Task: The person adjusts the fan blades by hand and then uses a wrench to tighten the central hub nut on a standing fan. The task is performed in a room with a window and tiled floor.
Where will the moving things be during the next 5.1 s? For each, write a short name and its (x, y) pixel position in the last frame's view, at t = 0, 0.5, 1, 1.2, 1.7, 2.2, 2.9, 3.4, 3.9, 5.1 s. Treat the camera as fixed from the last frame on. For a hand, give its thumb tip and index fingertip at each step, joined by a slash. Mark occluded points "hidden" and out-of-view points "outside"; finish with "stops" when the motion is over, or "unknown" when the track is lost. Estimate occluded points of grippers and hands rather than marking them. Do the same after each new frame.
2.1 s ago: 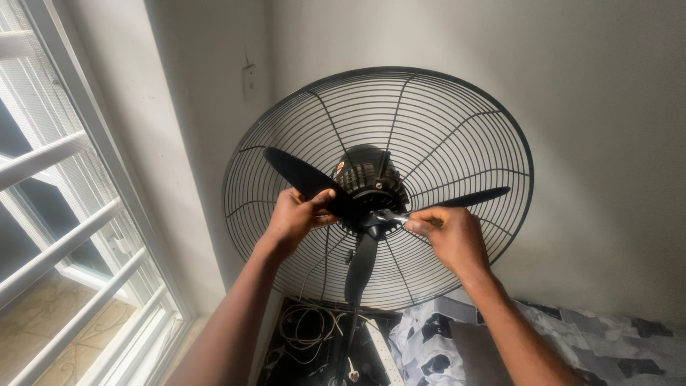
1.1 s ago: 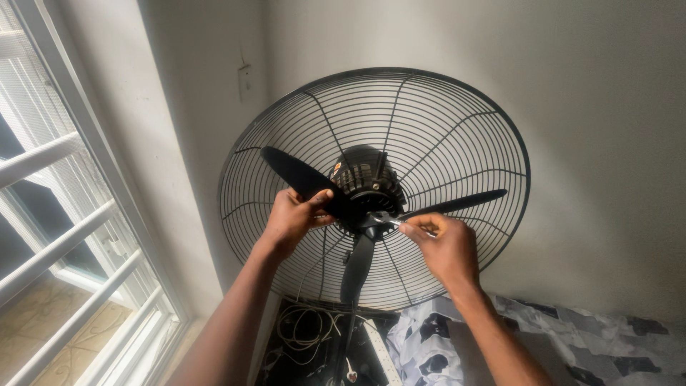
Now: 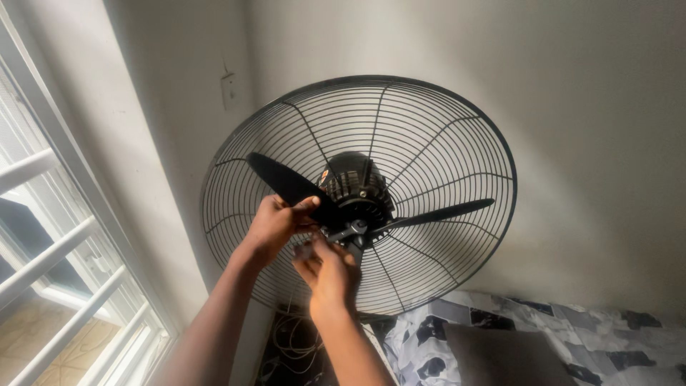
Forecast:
silver open-ended wrench: (331, 239) (393, 225) (396, 222) (391, 236) (334, 248) (357, 233) (392, 225) (351, 248) (324, 232) (390, 233)
right hand: (319, 237)/(316, 237) (402, 236)/(403, 233) (405, 225)/(404, 224) (404, 243)/(399, 238) (324, 254)/(330, 248) (364, 250)/(363, 244) (397, 229)/(398, 225) (347, 251)/(346, 249) (312, 242)/(318, 234) (395, 239)/(396, 231)

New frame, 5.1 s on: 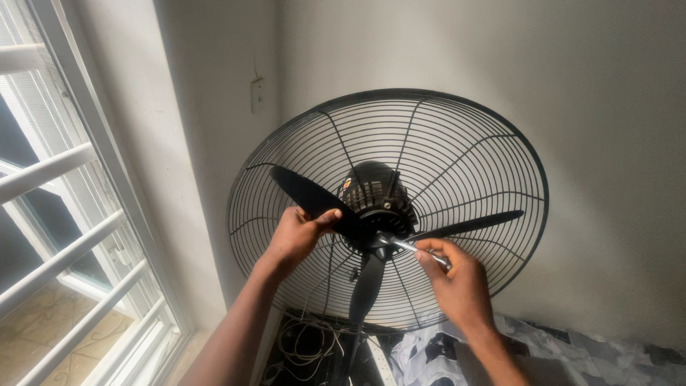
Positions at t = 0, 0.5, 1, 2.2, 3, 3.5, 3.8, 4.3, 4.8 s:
silver open-ended wrench: (414, 249) (366, 259) (355, 240) (411, 247) (346, 266) (416, 238) (409, 243) (372, 262) (335, 244)
right hand: (420, 256)/(420, 248) (358, 266)/(366, 262) (348, 260)/(348, 249) (416, 254)/(414, 253) (346, 260)/(353, 260) (419, 242)/(420, 239) (413, 245)/(413, 242) (372, 262)/(367, 261) (327, 255)/(327, 244)

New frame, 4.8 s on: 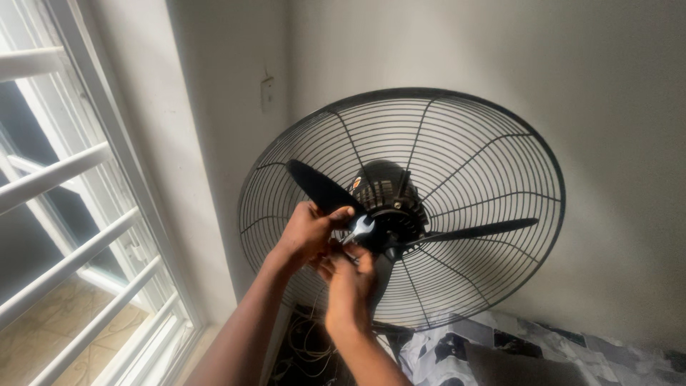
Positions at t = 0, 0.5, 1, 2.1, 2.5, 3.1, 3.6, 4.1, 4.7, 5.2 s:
silver open-ended wrench: (347, 241) (434, 236) (406, 242) (414, 253) (362, 240) (423, 244) (417, 241) (407, 251) (364, 250) (432, 238)
right hand: (340, 252)/(339, 241) (439, 240)/(437, 237) (407, 245)/(407, 245) (416, 259)/(414, 253) (358, 234)/(351, 231) (424, 247)/(423, 247) (420, 243)/(424, 247) (408, 256)/(407, 259) (366, 244)/(355, 242) (434, 239)/(436, 237)

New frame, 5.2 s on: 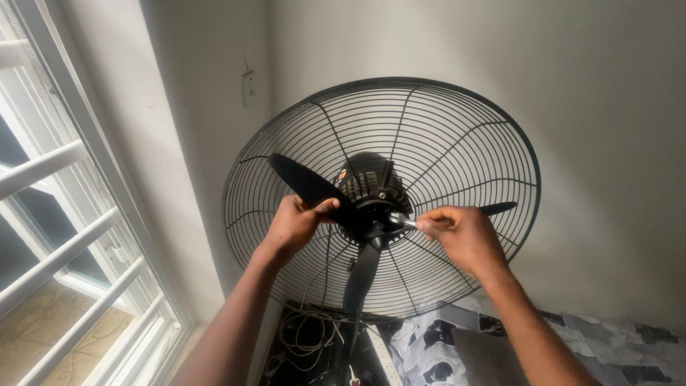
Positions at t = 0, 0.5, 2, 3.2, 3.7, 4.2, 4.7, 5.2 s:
silver open-ended wrench: (415, 224) (400, 233) (360, 253) (396, 235) (381, 243) (370, 241) (359, 239) (361, 239)
right hand: (416, 224)/(418, 223) (402, 235)/(403, 234) (363, 239)/(336, 243) (396, 233)/(393, 243) (385, 242)/(371, 246) (374, 234)/(362, 236) (370, 232)/(353, 227) (368, 229)/(345, 232)

